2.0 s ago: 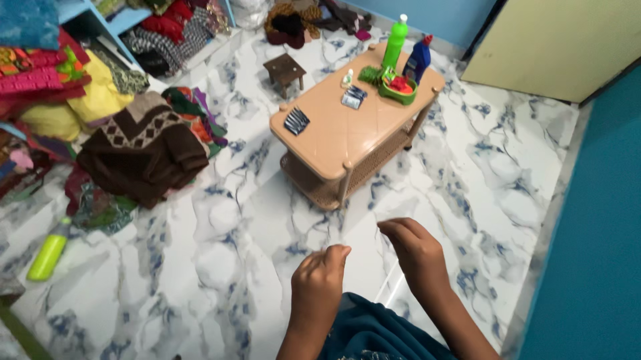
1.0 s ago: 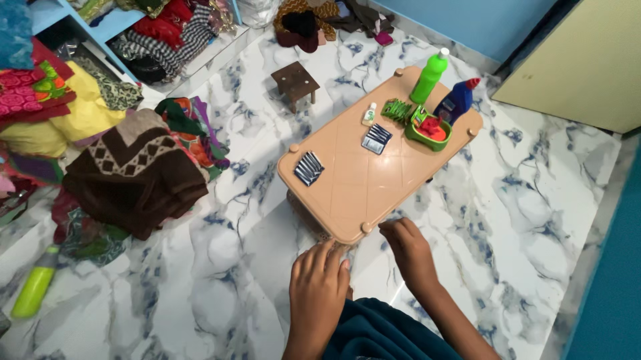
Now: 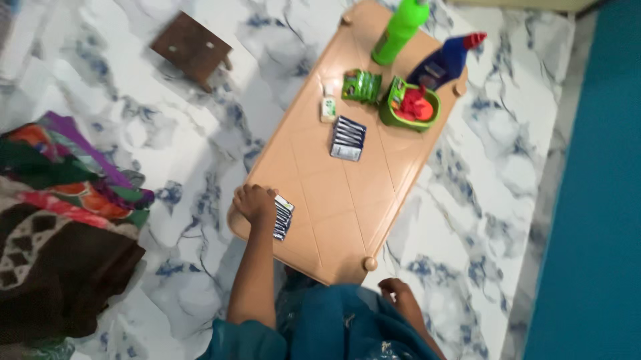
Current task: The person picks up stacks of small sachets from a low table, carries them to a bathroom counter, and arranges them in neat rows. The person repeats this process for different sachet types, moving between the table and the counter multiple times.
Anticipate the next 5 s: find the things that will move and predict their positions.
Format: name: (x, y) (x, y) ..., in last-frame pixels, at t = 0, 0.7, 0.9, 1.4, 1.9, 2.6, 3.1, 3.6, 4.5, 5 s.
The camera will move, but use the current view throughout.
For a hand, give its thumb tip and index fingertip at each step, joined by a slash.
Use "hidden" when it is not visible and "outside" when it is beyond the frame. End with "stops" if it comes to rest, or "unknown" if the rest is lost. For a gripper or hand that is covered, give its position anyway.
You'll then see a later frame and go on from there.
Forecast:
navy and white sachet strip: (282, 216) (289, 263) (317, 354) outside hidden outside outside outside outside outside
left hand: (274, 190)/(260, 191) (304, 229)/(293, 227) (338, 285)/(320, 286) unknown
right hand: (384, 292)/(383, 286) (390, 266)/(386, 262) (403, 289)/(397, 283) outside outside outside outside outside outside outside

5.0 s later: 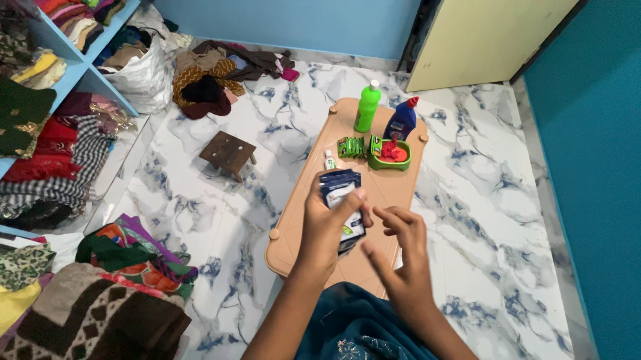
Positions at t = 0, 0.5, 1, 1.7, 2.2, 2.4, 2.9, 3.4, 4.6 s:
navy and white sachet strip: (343, 205) (310, 202) (353, 199) (313, 212) (344, 200) (341, 203) (308, 196) (335, 197) (315, 209)
left hand: (361, 193)/(351, 182) (308, 143)/(288, 136) (363, 207)/(358, 179) (302, 156)/(289, 147) (343, 217)/(347, 178) (369, 216)/(349, 178) (301, 149)/(278, 139) (326, 183)/(328, 171) (294, 183)/(307, 177)
right hand: (366, 246)/(379, 212) (351, 252)/(344, 248) (360, 209)/(378, 198) (359, 275)/(366, 263) (344, 205)/(364, 204) (341, 199)/(371, 195) (344, 249)/(338, 246) (341, 196)/(360, 192) (337, 220)/(336, 219)

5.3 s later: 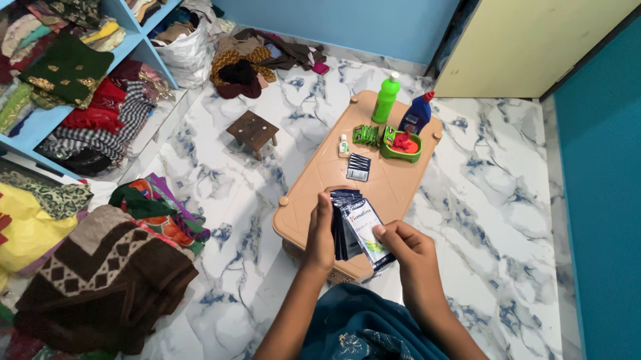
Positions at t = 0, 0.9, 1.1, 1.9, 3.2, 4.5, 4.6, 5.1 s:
navy and white sachet strip: (357, 226) (333, 196) (335, 195) (365, 215) (400, 209) outside outside outside
left hand: (325, 195)/(352, 192) (325, 156)/(314, 138) (318, 152)/(306, 135) (374, 194)/(370, 185) (405, 208)/(403, 188) outside outside outside
right hand: (381, 229)/(372, 243) (368, 272)/(358, 254) (396, 277)/(391, 267) (389, 210)/(388, 208) (418, 212)/(426, 196) outside outside unknown

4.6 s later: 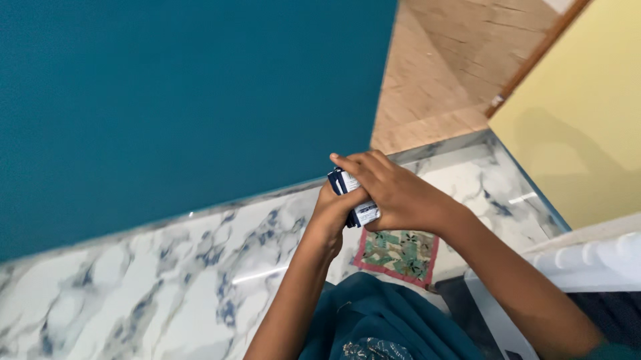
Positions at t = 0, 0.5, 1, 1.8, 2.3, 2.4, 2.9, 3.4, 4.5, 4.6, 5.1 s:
navy and white sachet strip: (354, 197) (434, 158) (483, 59) outside outside outside outside outside outside outside outside
left hand: (367, 188)/(369, 177) (441, 158)/(442, 152) (485, 60)/(488, 63) outside outside outside outside outside outside outside outside
right hand: (367, 232)/(332, 156) (465, 167)/(472, 138) (471, 94)/(475, 83) outside outside outside outside outside outside outside outside

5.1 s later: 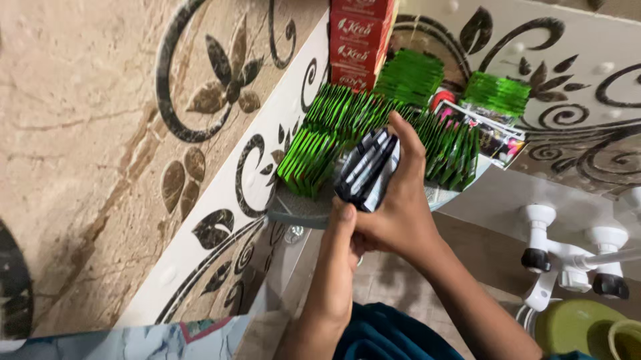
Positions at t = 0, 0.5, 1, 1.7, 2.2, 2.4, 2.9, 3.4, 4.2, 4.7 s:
navy and white sachet strip: (367, 170) (349, 169) (356, 182) (360, 180) (377, 204) (377, 204) (377, 204) (377, 204) hidden hidden
left hand: (341, 212)/(366, 203) (353, 225)/(322, 203) (369, 226)/(323, 195) (372, 227)/(334, 201) (386, 241)/(335, 216) (390, 279)/(374, 262) outside outside outside (89, 339)/(43, 298)
right hand: (337, 204)/(400, 120) (324, 205)/(377, 134) (396, 226)/(427, 183) (373, 214)/(390, 183) (444, 249)/(462, 236) (456, 272)/(468, 258) outside outside outside (109, 318)/(91, 285)

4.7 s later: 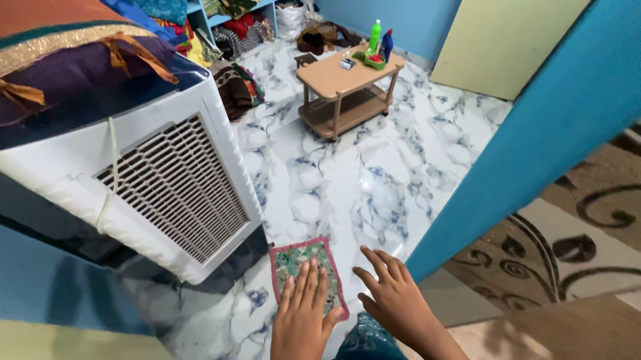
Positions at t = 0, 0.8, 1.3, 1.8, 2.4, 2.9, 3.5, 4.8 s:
navy and white sachet strip: (347, 64) (347, 64) (347, 64) (347, 64) (347, 64) (347, 64) (381, 79) outside
right hand: (362, 298)/(357, 270) (367, 141)/(367, 127) (370, 87)/(370, 76) (378, 74)/(381, 55) (378, 80)/(378, 76) (383, 84)/(385, 79) (380, 85)/(381, 80) outside

